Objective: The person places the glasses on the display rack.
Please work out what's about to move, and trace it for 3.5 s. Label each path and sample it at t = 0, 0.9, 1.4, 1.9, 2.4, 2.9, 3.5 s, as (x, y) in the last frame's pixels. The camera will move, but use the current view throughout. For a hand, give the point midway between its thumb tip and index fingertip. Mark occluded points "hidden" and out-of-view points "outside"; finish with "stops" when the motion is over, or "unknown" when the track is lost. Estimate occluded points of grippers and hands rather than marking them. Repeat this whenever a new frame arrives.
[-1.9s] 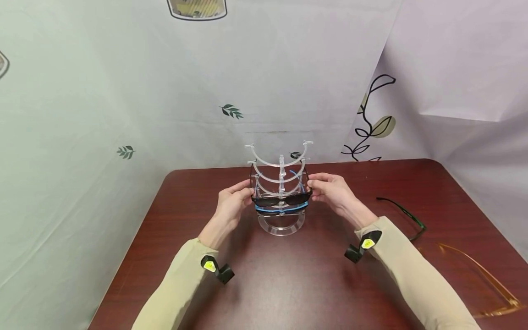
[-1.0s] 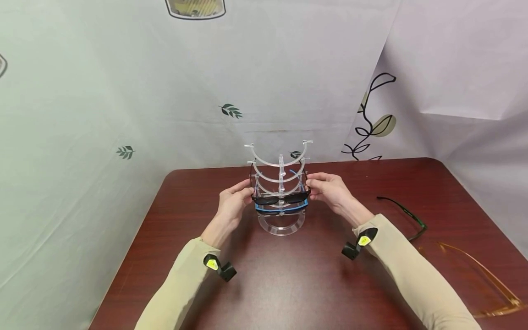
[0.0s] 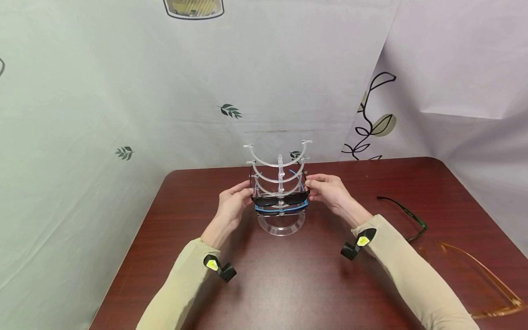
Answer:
left hand: (247, 187) (248, 188) (247, 187) (247, 188) (242, 191) (250, 225) (295, 254)
right hand: (304, 182) (304, 183) (303, 184) (304, 184) (307, 186) (322, 195) (370, 211)

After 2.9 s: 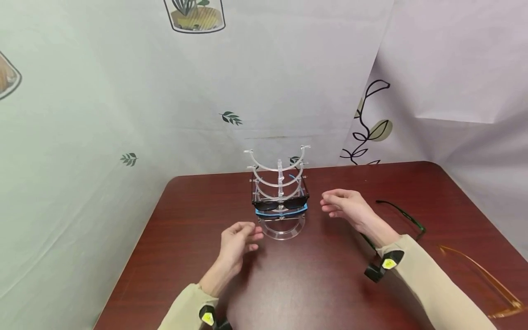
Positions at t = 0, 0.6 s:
left hand: (251, 228) (295, 256)
right hand: (321, 198) (367, 213)

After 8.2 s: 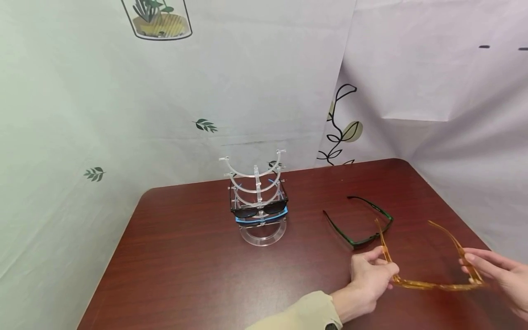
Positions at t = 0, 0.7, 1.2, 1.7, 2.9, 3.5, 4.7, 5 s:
amber translucent glasses: (439, 287) (405, 274) (395, 272) (386, 271) (366, 272) (352, 270) (317, 266) (308, 263)
left hand: (393, 263) (364, 249) (352, 248) (340, 246) (319, 247) (303, 247) (270, 248) (262, 248)
right hand: (469, 252) (440, 247) (427, 245) (418, 240) (397, 236) (381, 232) (341, 227) (332, 223)

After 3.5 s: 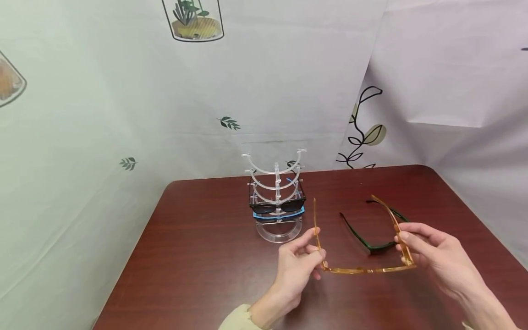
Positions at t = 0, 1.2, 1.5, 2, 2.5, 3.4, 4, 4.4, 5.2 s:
amber translucent glasses: (369, 270) (334, 264) (325, 260) (310, 248) (301, 238) (294, 228) (289, 217) (286, 211) (282, 201)
left hand: (321, 244) (287, 242) (280, 241) (268, 233) (259, 223) (254, 214) (249, 205) (247, 200) (245, 190)
right hand: (401, 236) (360, 227) (350, 223) (336, 214) (325, 205) (318, 196) (313, 188) (310, 185) (305, 177)

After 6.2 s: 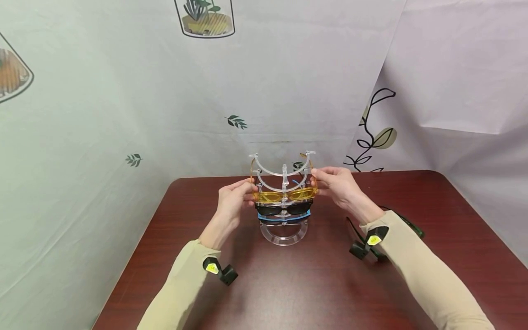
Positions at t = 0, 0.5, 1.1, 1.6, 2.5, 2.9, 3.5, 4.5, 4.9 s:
left hand: (250, 184) (250, 183) (250, 183) (250, 183) (251, 183) (250, 184) (248, 185) (245, 230) (267, 248)
right hand: (309, 173) (307, 173) (308, 174) (308, 174) (308, 174) (309, 174) (312, 175) (351, 189) (367, 199)

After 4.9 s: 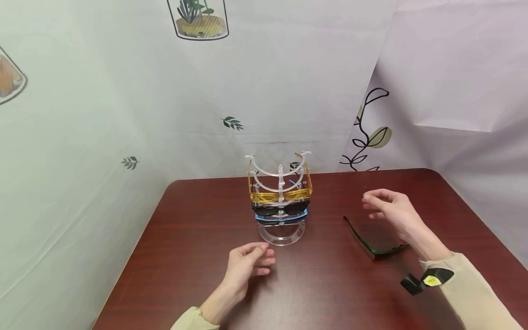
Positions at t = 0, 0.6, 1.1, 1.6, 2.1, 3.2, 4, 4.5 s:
left hand: (264, 248) (290, 257) (317, 259) (335, 253) (349, 250) (361, 242) (364, 240) (364, 239)
right hand: (362, 198) (384, 204) (400, 206) (408, 208) (410, 212) unknown

